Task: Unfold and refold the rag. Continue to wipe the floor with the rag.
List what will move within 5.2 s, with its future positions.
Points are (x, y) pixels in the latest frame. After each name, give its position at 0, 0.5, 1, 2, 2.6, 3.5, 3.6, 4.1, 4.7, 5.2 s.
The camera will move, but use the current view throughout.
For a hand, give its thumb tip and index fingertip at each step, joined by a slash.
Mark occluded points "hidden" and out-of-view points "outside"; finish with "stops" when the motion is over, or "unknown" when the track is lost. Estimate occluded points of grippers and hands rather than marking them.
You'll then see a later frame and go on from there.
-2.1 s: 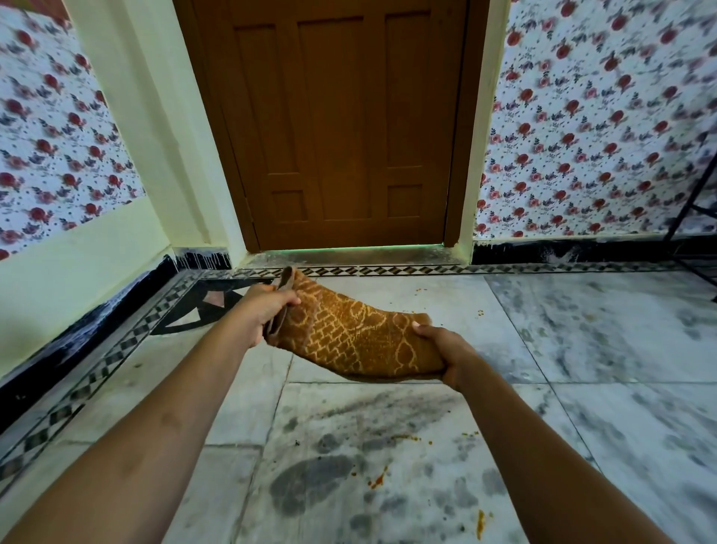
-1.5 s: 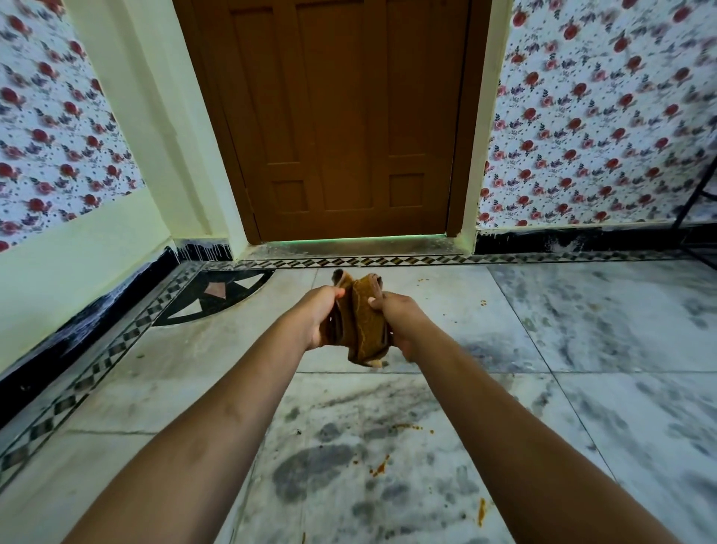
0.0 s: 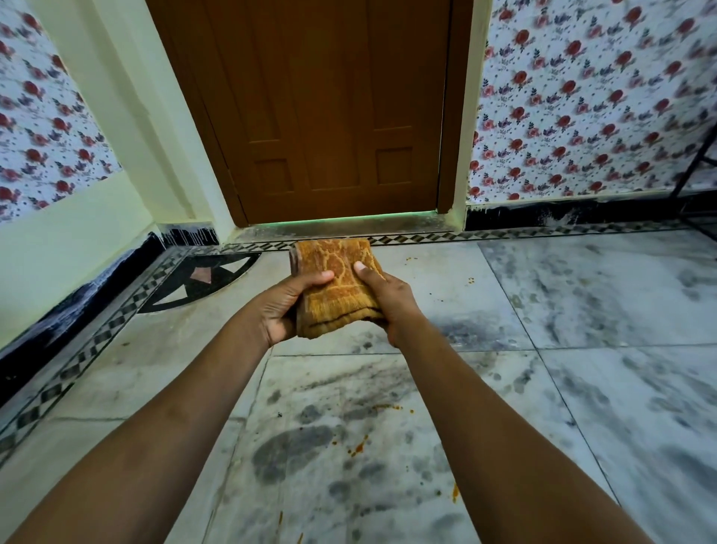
orange-brown patterned rag: (337, 287) (266, 312) (248, 332) (302, 314) (303, 297) (318, 300) (316, 281) (312, 261) (321, 254) (331, 257)
left hand: (336, 280)/(340, 279) (264, 301)/(262, 296) (249, 319)/(244, 312) (320, 314)/(310, 296) (322, 297)/(310, 284) (331, 301)/(326, 286) (331, 280)/(323, 269) (324, 263)/(317, 253) (338, 252)/(328, 246) (351, 258)/(340, 248)
right hand: (355, 265)/(358, 275) (374, 294)/(374, 303) (343, 312)/(363, 301) (364, 314)/(383, 299) stops

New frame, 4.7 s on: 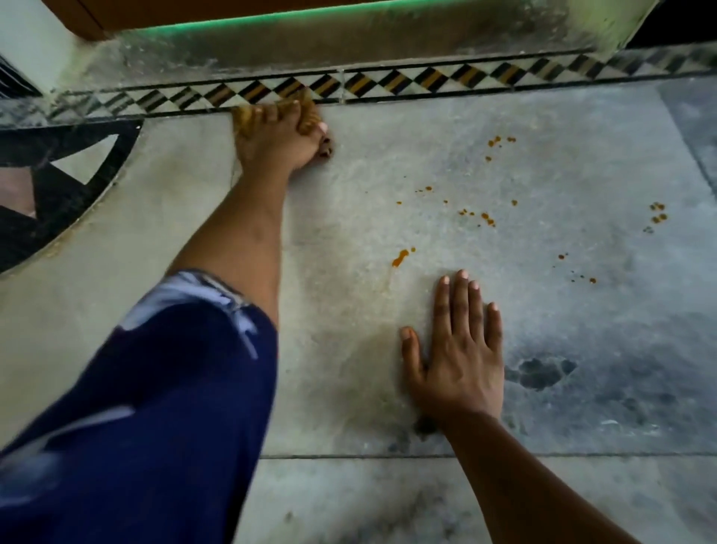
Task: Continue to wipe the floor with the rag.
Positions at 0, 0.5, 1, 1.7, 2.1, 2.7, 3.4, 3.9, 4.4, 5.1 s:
orange-brown patterned rag: (282, 127) (308, 139) (352, 164) (359, 334) (415, 289) (437, 244) (436, 170) (455, 136) (479, 134) (563, 261)
left hand: (324, 123)/(296, 102) (358, 144)/(327, 110) (393, 173)/(379, 140) (388, 353)/(384, 301) (465, 319)/(446, 259) (475, 273)/(459, 217) (480, 183)/(454, 146) (497, 147)/(473, 114) (528, 148)/(502, 111) (607, 287)/(592, 239)
right hand: (410, 326)/(451, 279) (409, 326)/(450, 280) (410, 327)/(451, 274) (498, 367)/(531, 304) (603, 366)/(651, 319) (598, 363)/(653, 317) (597, 362)/(651, 317) (594, 361)/(649, 318) (593, 363)/(647, 319) (603, 361)/(655, 316)

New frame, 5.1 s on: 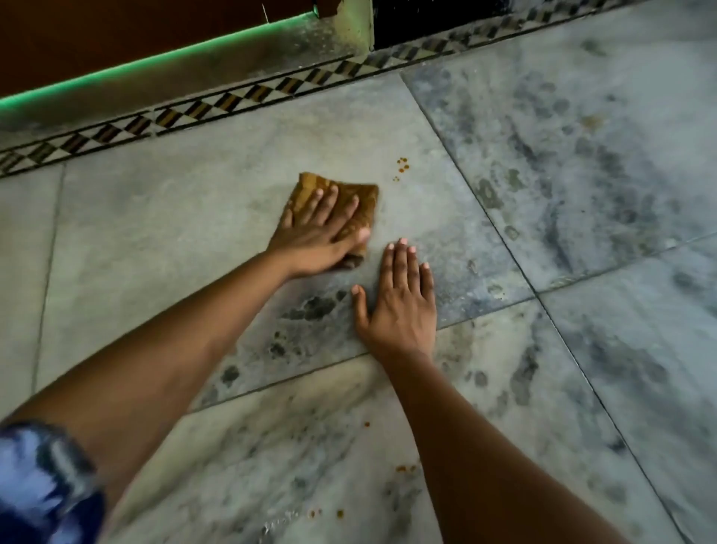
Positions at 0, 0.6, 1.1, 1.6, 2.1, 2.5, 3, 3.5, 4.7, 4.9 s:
orange-brown patterned rag: (330, 216) (334, 231) (406, 179) (400, 178) (391, 200) (393, 201) (298, 265) (191, 340) outside outside
left hand: (361, 227)/(353, 195) (365, 244)/(354, 203) (438, 178)/(434, 156) (438, 188)/(431, 157) (435, 205)/(423, 174) (433, 208)/(421, 176) (329, 272)/(316, 236) (233, 342)/(210, 302) outside outside
right hand: (358, 282)/(394, 239) (448, 268)/(479, 227) (447, 267)/(480, 227) (449, 266)/(487, 227) (458, 263)/(495, 224) (482, 282)/(512, 241) (481, 280)/(513, 240) (380, 325)/(408, 277) (265, 423)/(298, 355) outside/(207, 462)

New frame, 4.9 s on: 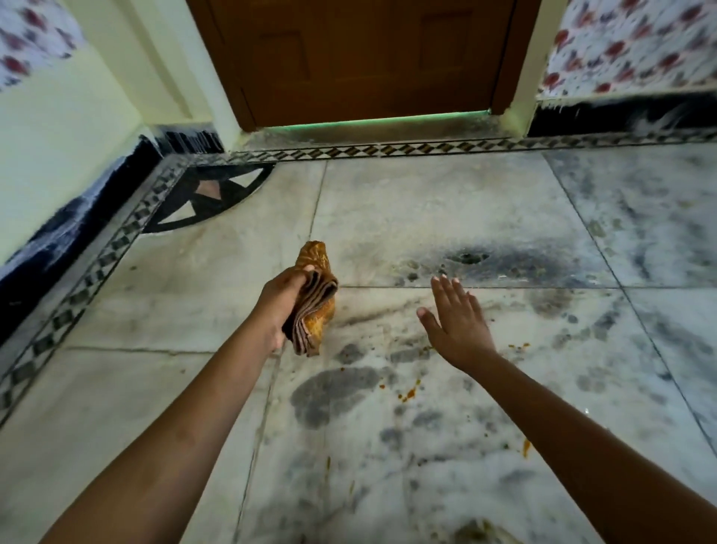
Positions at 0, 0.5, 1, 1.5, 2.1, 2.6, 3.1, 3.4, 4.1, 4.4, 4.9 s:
orange-brown patterned rag: (313, 298) (311, 322) (330, 324) (304, 336) (336, 327) (363, 334) (361, 371) (412, 385) (400, 358) (449, 363) (471, 315)
left hand: (309, 267)/(319, 274) (315, 323)/(308, 306) (362, 330)/(347, 300) (337, 347)/(321, 312) (375, 337)/(364, 305) (396, 342)/(382, 305) (394, 385)/(380, 343) (452, 402)/(438, 354) (428, 368)/(418, 334) (487, 384)/(482, 344) (508, 325)/(500, 295)
right hand: (421, 304)/(436, 274) (433, 372)/(449, 331) (433, 390)/(457, 333) (433, 390)/(456, 332) (462, 392)/(482, 342) (496, 406)/(510, 356) (486, 398)/(508, 357) (491, 400)/(510, 356) (529, 401)/(544, 360) (530, 401)/(546, 359) (552, 398)/(578, 361)

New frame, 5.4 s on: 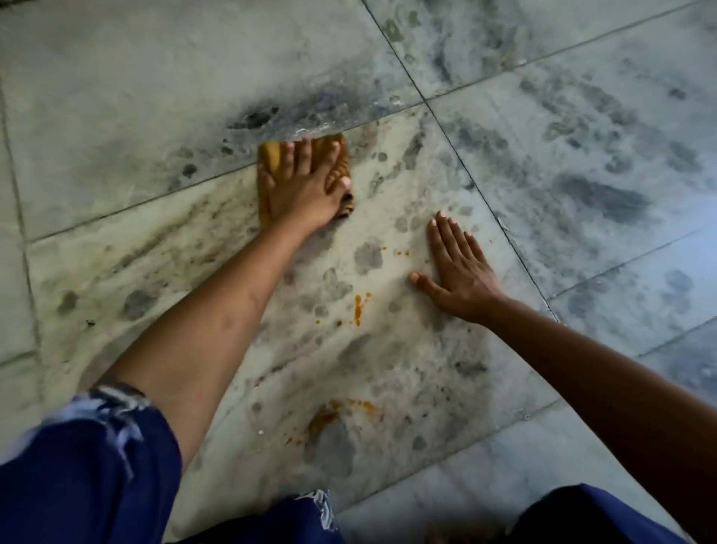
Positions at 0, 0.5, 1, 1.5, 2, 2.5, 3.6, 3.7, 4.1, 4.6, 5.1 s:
orange-brown patterned rag: (304, 178) (295, 178) (303, 220) (378, 259) (396, 275) (417, 298) (340, 335) (332, 327) (337, 341) (294, 354) (173, 427)
left hand: (347, 179)/(335, 146) (333, 184)/(322, 150) (332, 229)/(323, 193) (408, 275)/(410, 235) (436, 297)/(431, 251) (464, 307)/(449, 263) (383, 335)/(357, 292) (368, 324)/(345, 282) (381, 343)/(359, 304) (331, 342)/(309, 312) (218, 405)/(174, 380)
right hand: (412, 273)/(433, 215) (411, 274)/(433, 220) (438, 278)/(466, 221) (483, 296)/(505, 243) (482, 296)/(505, 243) (488, 297)/(506, 243) (394, 278)/(404, 231) (390, 279)/(401, 232) (386, 281)/(402, 233) (349, 294)/(361, 241) (326, 323)/(331, 271)

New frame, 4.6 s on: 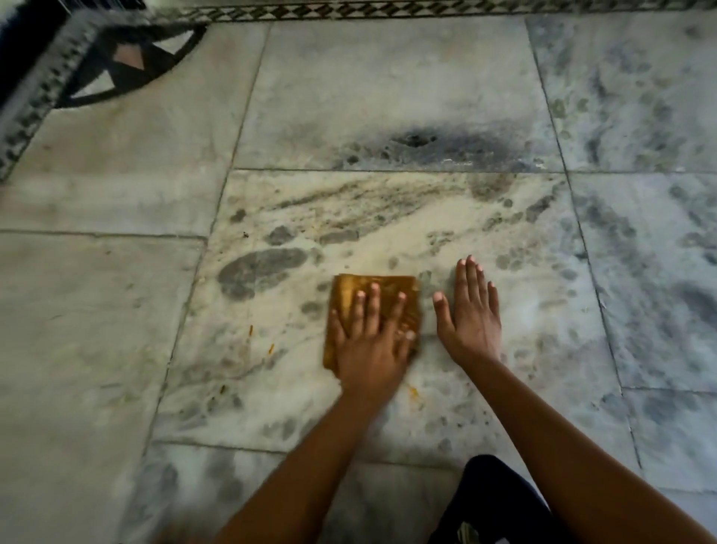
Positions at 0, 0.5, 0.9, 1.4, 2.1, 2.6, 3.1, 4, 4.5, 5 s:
orange-brown patterned rag: (373, 321) (270, 328) (246, 305) (259, 257) (184, 350) (189, 366) (242, 388) (375, 365) (403, 339) (391, 313)
left hand: (407, 324)/(397, 296) (306, 328)/(282, 297) (278, 302)/(259, 270) (286, 253)/(276, 225) (210, 350)/(197, 316) (193, 387)/(208, 340) (272, 423)/(288, 371) (414, 411)/(423, 364) (445, 371)/(450, 329) (441, 328)/(435, 288)
right hand: (439, 292)/(464, 259) (409, 309)/(427, 273) (389, 302)/(411, 263) (376, 303)/(392, 267) (386, 321)/(399, 280) (385, 321)/(400, 280) (421, 349)/(439, 305) (487, 391)/(521, 356) (489, 393)/(521, 357) (517, 399)/(549, 364)

